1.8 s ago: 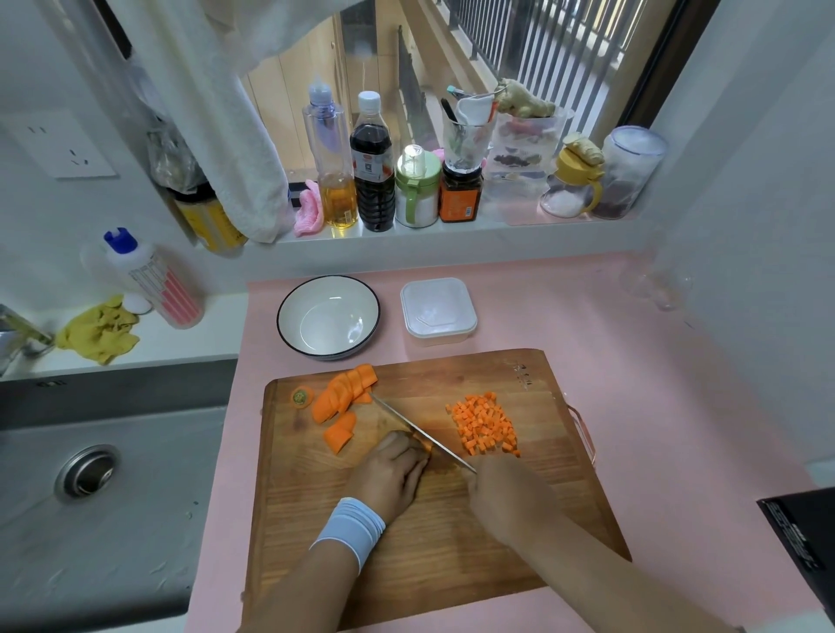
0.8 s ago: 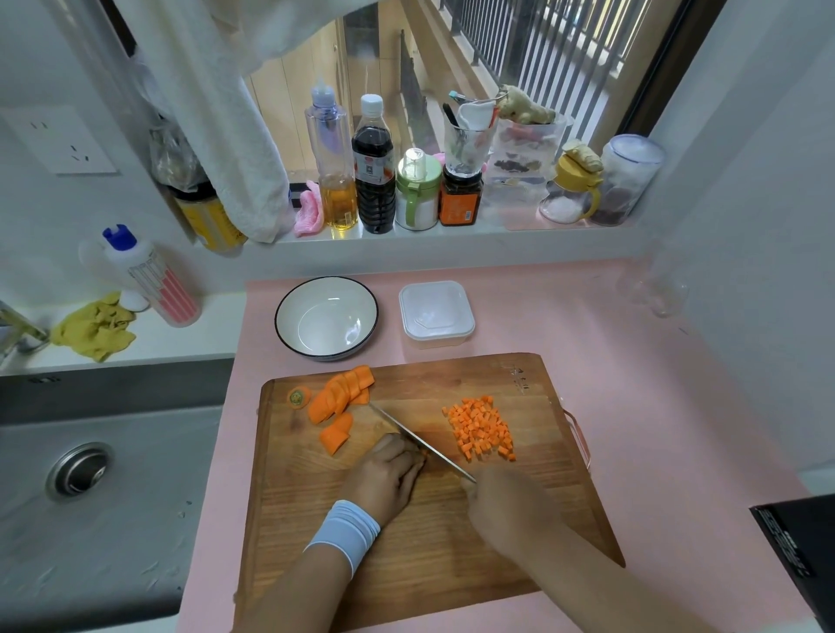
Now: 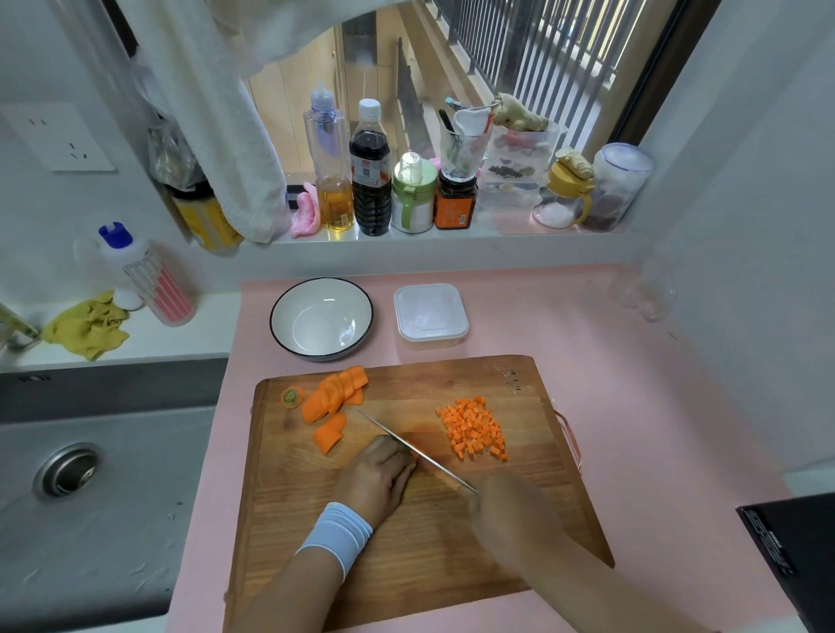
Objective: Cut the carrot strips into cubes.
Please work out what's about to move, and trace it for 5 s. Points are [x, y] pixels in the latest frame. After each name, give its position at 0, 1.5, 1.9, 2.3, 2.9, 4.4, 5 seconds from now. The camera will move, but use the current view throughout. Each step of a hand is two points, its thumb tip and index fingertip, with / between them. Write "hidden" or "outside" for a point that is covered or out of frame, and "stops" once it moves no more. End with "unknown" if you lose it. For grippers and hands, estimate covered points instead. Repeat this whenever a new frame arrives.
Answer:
steel cleaver with dark handle: [423, 454] [415, 448] [403, 437] [404, 446] [405, 445] [404, 446] [410, 435]
left hand: [414, 458]/[414, 460] [409, 460]/[409, 466] [409, 461]/[408, 464] [407, 460]/[405, 466] [406, 461]/[408, 466] [404, 461]/[404, 465] [393, 456]/[399, 455]
right hand: [464, 483]/[466, 495] [454, 485]/[458, 502] [447, 473]/[452, 490] [447, 478]/[452, 500] [440, 478]/[447, 495] [443, 478]/[453, 501] [446, 462]/[466, 490]

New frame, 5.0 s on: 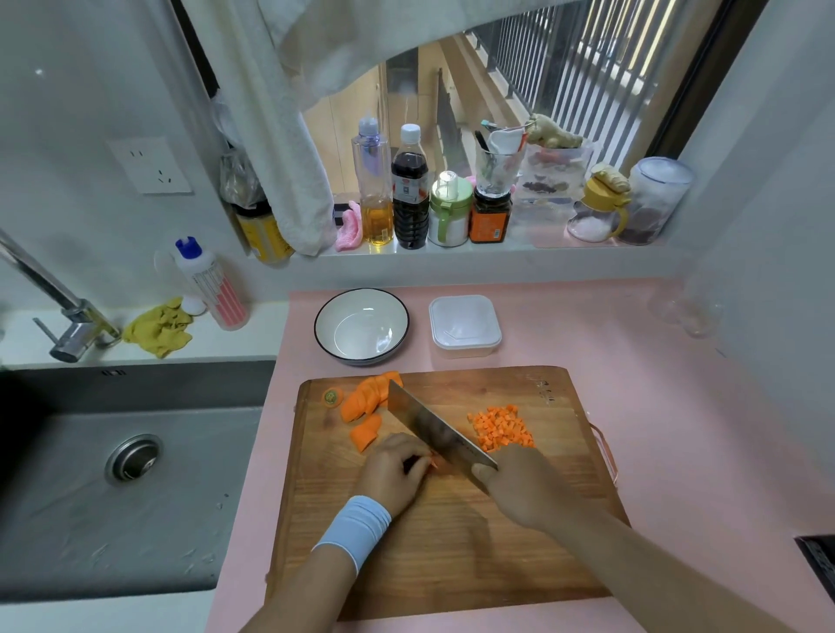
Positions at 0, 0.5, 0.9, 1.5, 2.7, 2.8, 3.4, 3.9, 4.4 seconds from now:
steel cleaver with dark handle: [441, 435] [447, 472] [445, 468] [479, 404] [456, 423] [459, 425] [447, 436] [446, 441] [432, 458]
bunch of cut carrot pieces: [433, 461] [442, 448] [433, 436] [437, 446] [433, 451] [433, 452] [433, 462] [437, 456] [434, 455]
left hand: [425, 457]/[430, 456] [424, 430]/[426, 424] [441, 442]/[439, 442] [441, 440]/[450, 432] [438, 459]/[434, 433] [442, 464]/[434, 430] [420, 477]/[432, 449] [436, 476]/[436, 470] [436, 471]/[440, 466]
right hand: [476, 463]/[495, 491] [537, 499]/[512, 482] [535, 489]/[505, 473] [514, 439]/[515, 466] [483, 455]/[484, 488] [486, 456]/[487, 490] [479, 466]/[486, 498] [477, 472]/[478, 499] [469, 486]/[467, 488]

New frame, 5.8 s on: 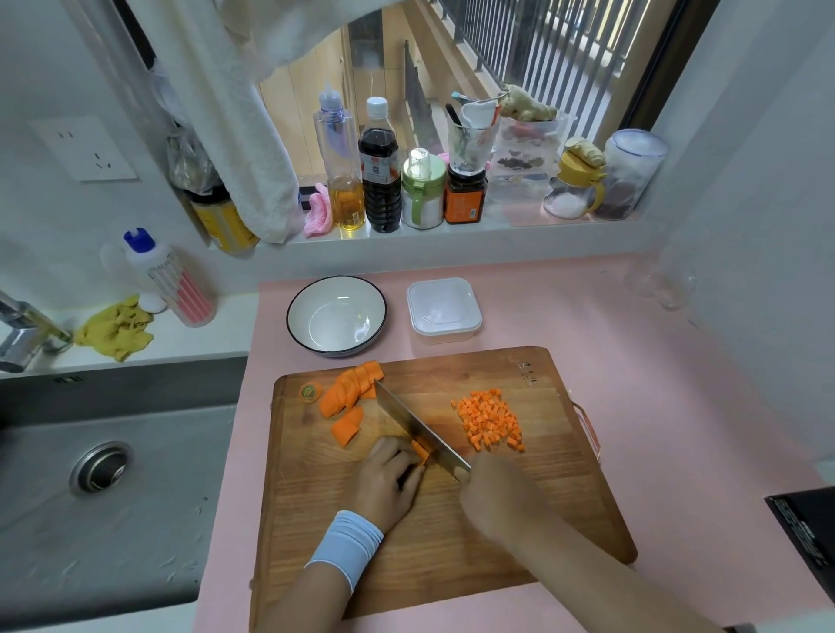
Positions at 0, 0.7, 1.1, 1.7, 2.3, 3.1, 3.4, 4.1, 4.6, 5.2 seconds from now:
steel cleaver with dark handle: [423, 432] [425, 445] [416, 432] [416, 434] [420, 444] [415, 433] [433, 420] [441, 456] [423, 447] [418, 452]
bunch of cut carrot pieces: [421, 450] [421, 451] [420, 455] [420, 451] [424, 460] [421, 462] [418, 448] [442, 430] [420, 449] [454, 448]
left hand: [422, 463]/[419, 461] [421, 461]/[420, 463] [421, 461]/[421, 463] [419, 465]/[417, 464] [419, 462]/[418, 465] [418, 462]/[419, 465] [391, 438]/[402, 434] [410, 432]/[442, 432] [357, 401]/[395, 386] [353, 433]/[361, 410]
right hand: [463, 468]/[461, 483] [468, 485]/[469, 497] [456, 465]/[459, 484] [452, 465]/[453, 481] [454, 476]/[461, 490] [451, 460]/[456, 484] [467, 444]/[480, 472] [518, 487]/[496, 481] [496, 450]/[470, 446] [443, 482]/[445, 508]

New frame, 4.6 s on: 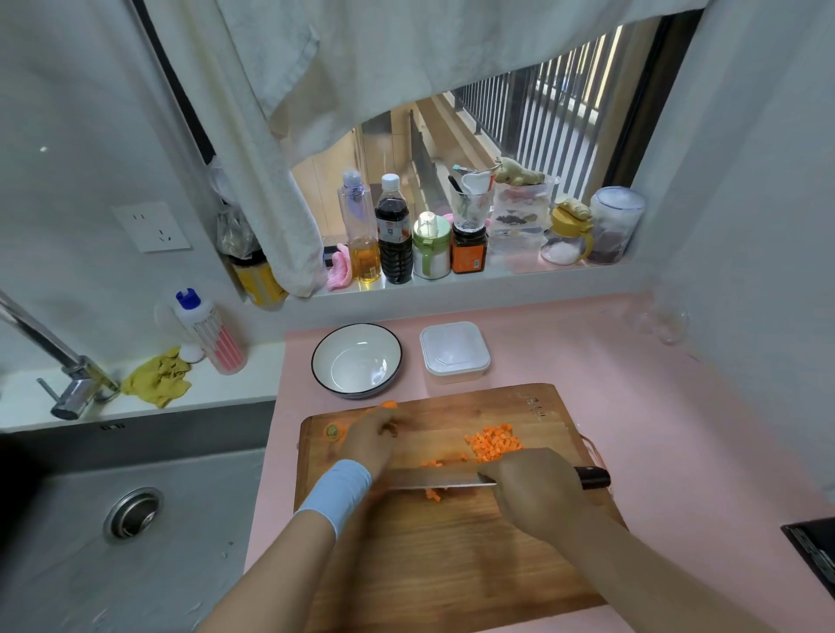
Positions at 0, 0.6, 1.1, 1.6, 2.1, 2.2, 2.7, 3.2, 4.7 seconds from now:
steel cleaver with dark handle: [441, 478] [436, 483] [493, 452] [458, 467] [456, 464] [455, 464] [445, 476] [445, 487] [451, 489]
bunch of cut carrot pieces: [438, 480] [469, 478] hidden hidden hidden hidden hidden hidden hidden
bunch of cut carrot pieces: [370, 463] [373, 466] [408, 481] [435, 481] [435, 487] [438, 486] [445, 486] [441, 483] [443, 491]
left hand: [378, 436]/[413, 422] [375, 468]/[382, 447] [418, 491]/[414, 465] [440, 488]/[431, 470] [441, 498]/[433, 482] [449, 497]/[433, 481] [441, 495]/[443, 497] stops
right hand: [508, 479]/[484, 477] [460, 511]/[463, 536] [517, 481]/[514, 511] [491, 495]/[495, 521] [488, 490]/[486, 508] [489, 489]/[486, 507] [484, 499]/[483, 505] [488, 510]/[489, 513] [495, 518]/[496, 525]

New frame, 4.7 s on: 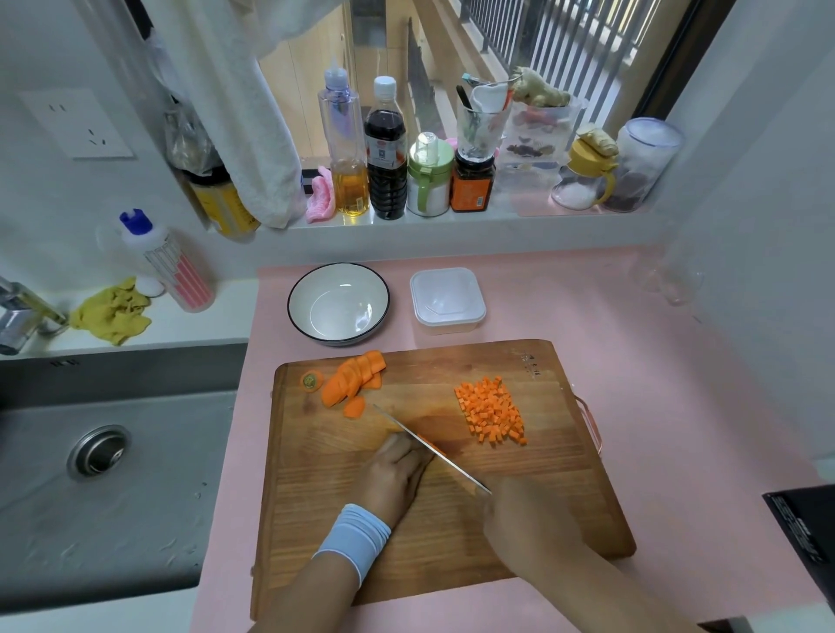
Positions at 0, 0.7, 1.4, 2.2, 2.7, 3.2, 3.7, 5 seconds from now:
steel cleaver with dark handle: [437, 452] [420, 434] [436, 447] [424, 441] [431, 443] [417, 430] [419, 441] [426, 434]
left hand: [426, 451]/[431, 451] [422, 454]/[426, 456] [425, 453]/[428, 456] [423, 457]/[423, 459] [424, 456]/[424, 459] [417, 459]/[418, 460] [419, 456]/[417, 461] [409, 458]/[412, 461]
right hand: [483, 484]/[482, 490] [465, 474]/[462, 484] [479, 486]/[486, 505] [465, 475]/[469, 488] [468, 477]/[477, 494] [455, 468]/[455, 481] [459, 475]/[463, 489] [466, 456]/[480, 478]

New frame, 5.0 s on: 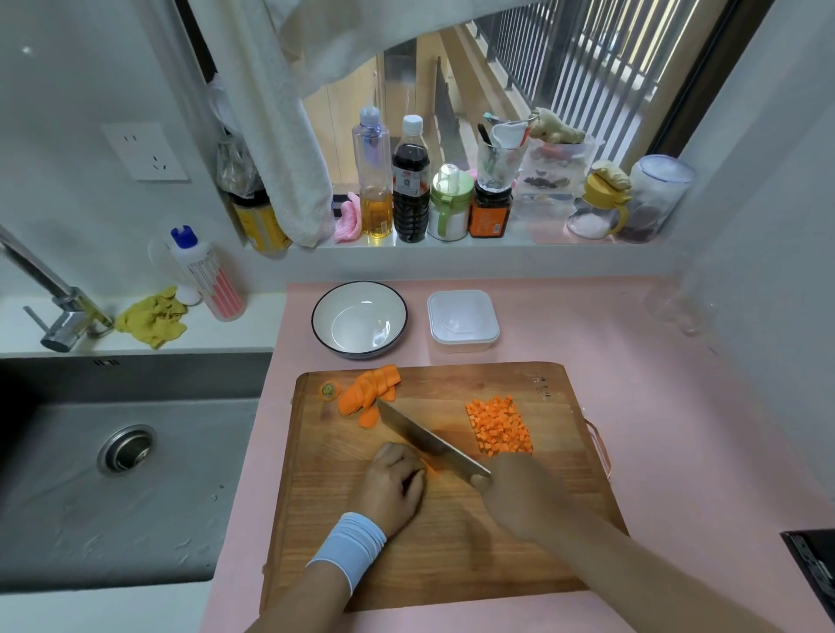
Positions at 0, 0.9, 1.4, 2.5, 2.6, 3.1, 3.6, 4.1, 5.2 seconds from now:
steel cleaver with dark handle: [436, 445] [424, 473] [461, 424] [467, 417] [462, 421] [457, 431] [460, 433] [459, 437] [444, 452]
bunch of cut carrot pieces: [432, 463] [413, 442] [406, 432] [425, 451] [421, 452] [424, 460] [429, 455] [425, 460] [427, 467]
left hand: [419, 469]/[421, 472] [424, 443]/[409, 448] [409, 428]/[414, 429] [421, 431]/[416, 440] [430, 459]/[425, 443] [419, 467]/[417, 432] [439, 469]/[442, 428] [420, 472]/[426, 432] [440, 490]/[430, 449]
right hand: [473, 468]/[486, 490] [532, 491]/[501, 481] [505, 458]/[513, 484] [496, 463]/[497, 486] [492, 465]/[491, 487] [488, 469]/[480, 487] [490, 473]/[485, 494] [489, 477]/[486, 488] [475, 492]/[476, 517]

